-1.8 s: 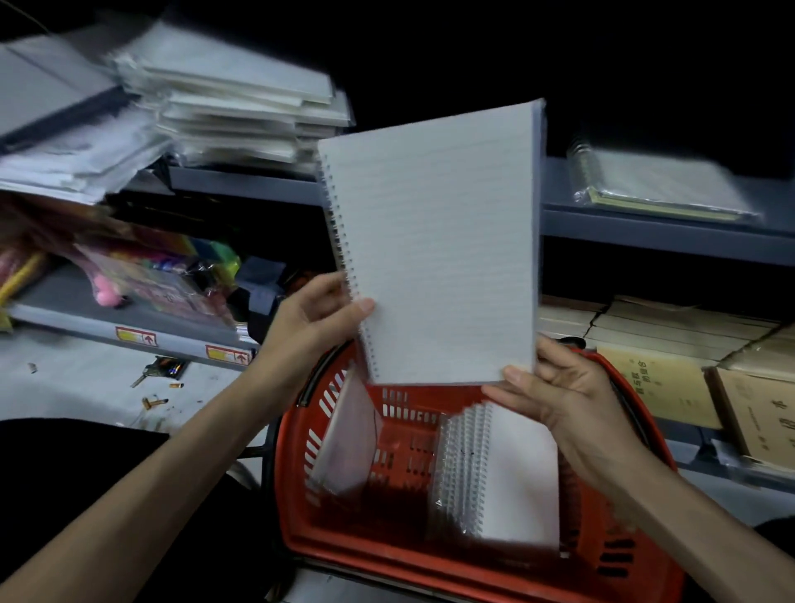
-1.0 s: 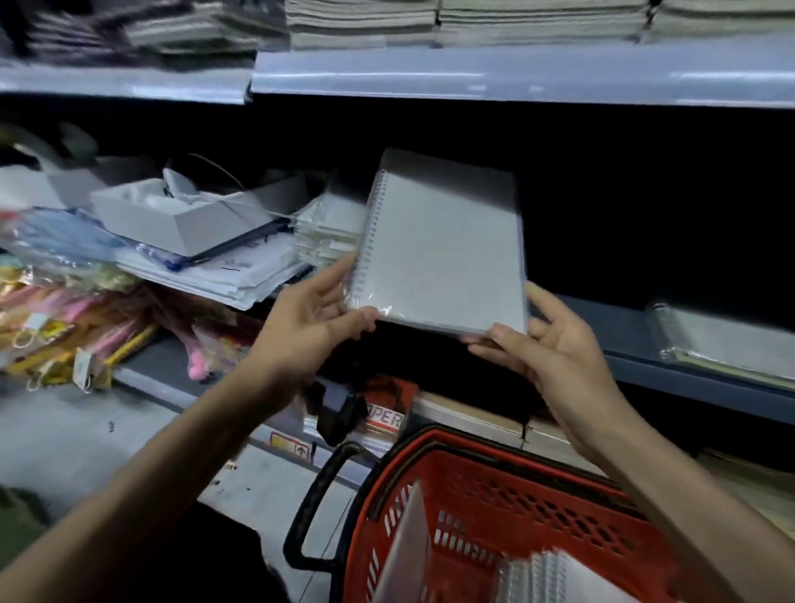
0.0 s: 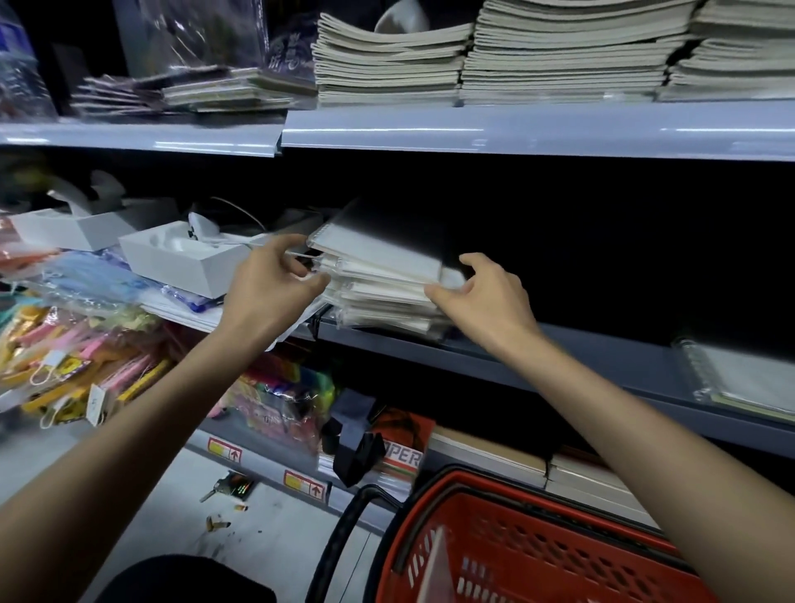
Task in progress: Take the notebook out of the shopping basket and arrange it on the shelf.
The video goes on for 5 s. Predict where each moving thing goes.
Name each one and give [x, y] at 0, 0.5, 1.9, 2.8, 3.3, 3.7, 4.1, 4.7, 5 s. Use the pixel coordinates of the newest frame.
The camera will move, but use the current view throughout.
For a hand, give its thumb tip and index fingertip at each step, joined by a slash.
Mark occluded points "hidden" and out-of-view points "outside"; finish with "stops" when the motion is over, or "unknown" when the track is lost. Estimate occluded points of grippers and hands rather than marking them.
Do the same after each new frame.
large white spiral notebook: [436, 572] [436, 572] outside outside [537, 517] [557, 444] [537, 344] [413, 216] [391, 239]
left hand: [329, 273]/[308, 241] [484, 404]/[433, 308] outside [494, 561]/[498, 563] [479, 454]/[462, 432] [497, 495]/[488, 455] [474, 471]/[448, 375] [363, 259]/[368, 216] [340, 245]/[326, 235]
right hand: [427, 284]/[464, 253] [510, 409]/[550, 312] [560, 593]/outside outside/[700, 578] outside/[639, 589] [669, 594]/[643, 520] [612, 469]/[607, 419] [466, 268]/[472, 252] [433, 263]/[456, 281]

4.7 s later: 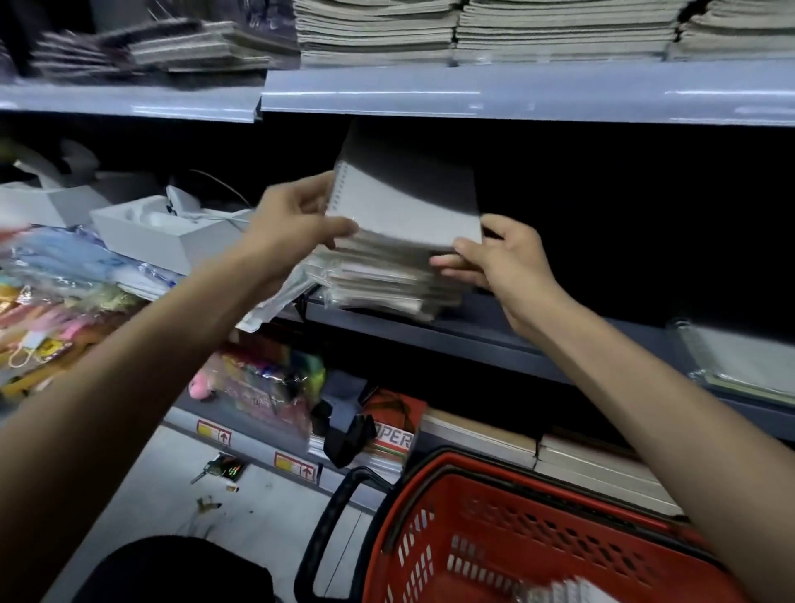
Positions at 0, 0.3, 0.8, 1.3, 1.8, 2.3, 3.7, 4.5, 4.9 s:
large white spiral notebook: [405, 189] [382, 214] [376, 221] stops
small white spiral notebook: [596, 593] [596, 593] [596, 593] [596, 593] outside outside [605, 276] [557, 311] [557, 324]
left hand: [351, 234]/[356, 188] [327, 220]/[313, 210] [404, 289]/[364, 240] [595, 560]/[557, 504] outside outside [529, 343]/[527, 293] [515, 337]/[485, 312] [627, 452]/[560, 378]
right hand: [460, 245]/[466, 229] [426, 240]/[449, 260] [481, 300]/[516, 251] outside/[649, 564] outside outside [637, 343]/[661, 314] [601, 347]/[619, 347] [650, 501]/[653, 412]

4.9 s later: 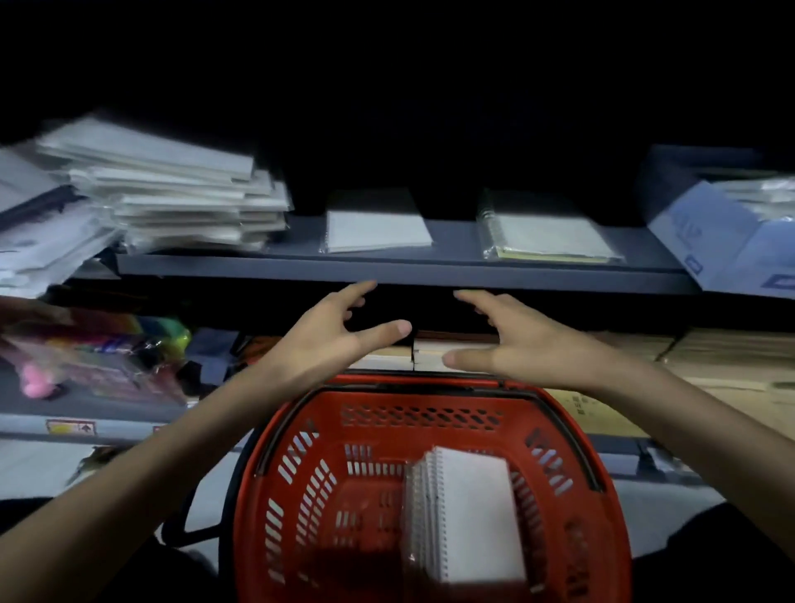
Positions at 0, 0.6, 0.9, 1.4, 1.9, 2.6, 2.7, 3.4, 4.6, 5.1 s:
small white spiral notebook: [479, 516] [481, 515] [478, 516] [453, 467] [434, 359] [403, 180] [396, 171] [381, 218] stops
small white spiral notebook: hidden hidden hidden [477, 494] [477, 494] [477, 494] [477, 494] [477, 494] [481, 513] [453, 457]
left hand: [413, 322]/[378, 277] [446, 515]/[441, 505] [449, 521]/[439, 509] [417, 476]/[405, 462] [383, 374]/[378, 354] [347, 242]/[334, 201] [340, 217]/[331, 197] [374, 263]/[348, 239] [439, 511]/[425, 502] [416, 460]/[415, 452]
right hand: [442, 358]/[454, 289] [497, 532]/[504, 536] [503, 530]/[507, 523] [482, 492]/[494, 480] [471, 424]/[478, 384] [436, 238]/[452, 198] [426, 217]/[437, 198] [421, 277]/[442, 227] [507, 515]/[513, 511] [479, 465]/[490, 458]

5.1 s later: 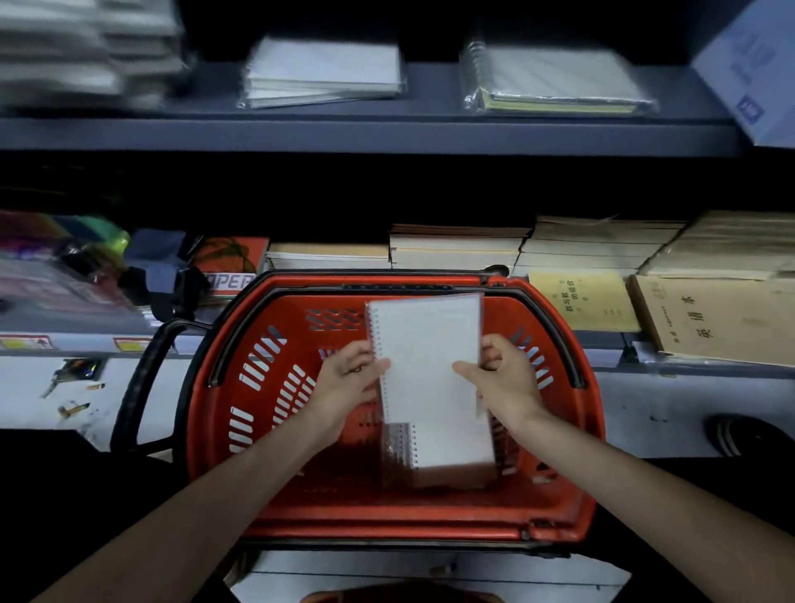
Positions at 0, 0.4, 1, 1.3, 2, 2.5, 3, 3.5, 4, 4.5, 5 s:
small white spiral notebook: [426, 359] [415, 267] [347, 41] outside [332, 49] [332, 49] [332, 49] [332, 49] [332, 49] hidden hidden
small white spiral notebook: [452, 448] [452, 448] [452, 448] [452, 448] [452, 448] [452, 448] [450, 402] [420, 354] [384, 233] [354, 39] [320, 29]
left hand: [387, 363]/[387, 355] [358, 280]/[361, 262] [308, 196]/[282, 101] [279, 53]/[250, 3] [346, 207]/[334, 192] [417, 387]/[404, 377] [419, 411]/[406, 401] [390, 362]/[379, 346] [329, 248]/[329, 221] [319, 193]/[285, 104] [252, 50]/[235, 54]
right hand: [455, 365]/[468, 358] [456, 330]/[465, 273] [421, 139]/[451, 91] [347, 1]/outside [415, 213]/[416, 162] [465, 406]/[479, 396] [473, 427]/[479, 420] [455, 373]/[472, 362] [446, 306]/[442, 273] [426, 154]/[446, 87] [349, 53]/[397, 81]

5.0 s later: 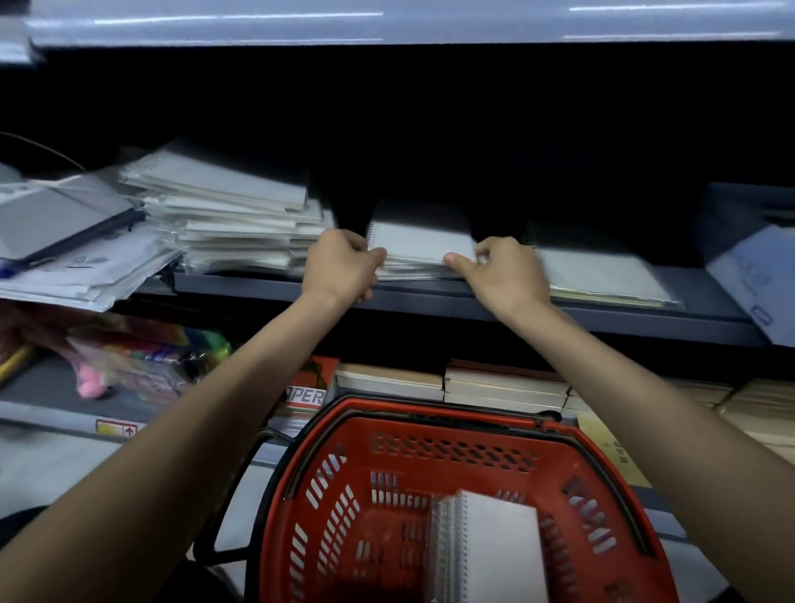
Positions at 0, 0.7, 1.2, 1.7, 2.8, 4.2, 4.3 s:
small white spiral notebook: [422, 234] [404, 233] [404, 233] [404, 233] [404, 233] hidden hidden
small white spiral notebook: [502, 550] [502, 550] [502, 550] [507, 543] [474, 330] [420, 225] [412, 230]
left hand: [381, 251]/[372, 254] [473, 435]/[450, 405] [469, 559]/[463, 552] [459, 551]/[446, 535] [425, 385]/[405, 332] [380, 250]/[369, 245] [387, 253]/[376, 243]
right hand: [445, 255]/[475, 270] [498, 470]/[495, 440] [519, 581]/[530, 576] [519, 554]/[527, 549] [508, 404]/[511, 369] [462, 257]/[483, 218] [463, 259]/[491, 206]

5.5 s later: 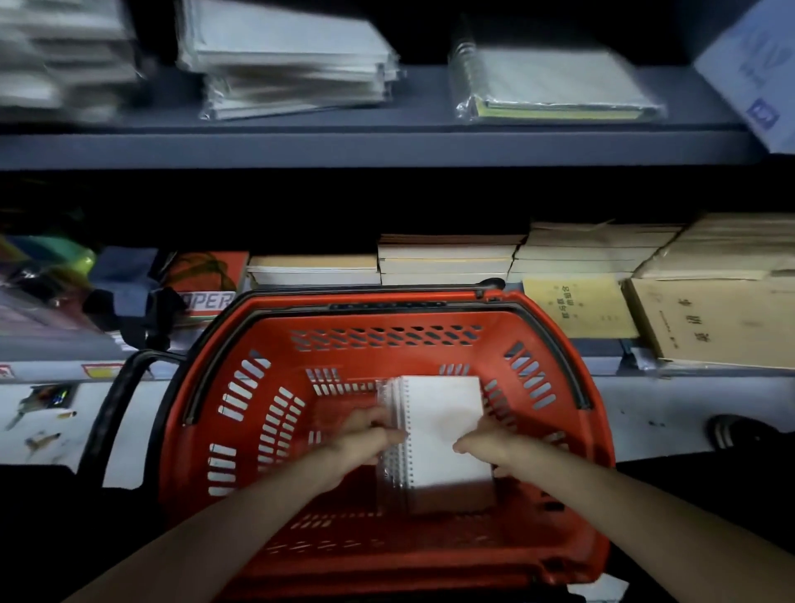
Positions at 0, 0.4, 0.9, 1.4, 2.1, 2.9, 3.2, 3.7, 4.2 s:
small white spiral notebook: [447, 439] [440, 433] [416, 422] [391, 352] [364, 114] outside [272, 4] stops
left hand: [406, 435]/[402, 423] [405, 436]/[402, 418] [380, 416]/[370, 406] [339, 345]/[347, 323] [306, 289]/[255, 162] [180, 27]/[178, 19] [183, 9]/outside [379, 328]/[355, 276] [406, 455]/[398, 431]
right hand: [456, 446]/[470, 438] [472, 437]/[475, 428] [450, 410]/[456, 406] [437, 353]/[441, 336] [438, 250]/[437, 198] [321, 23]/[375, 47] [331, 35]/outside [432, 378]/[437, 309] [454, 445]/[470, 444]

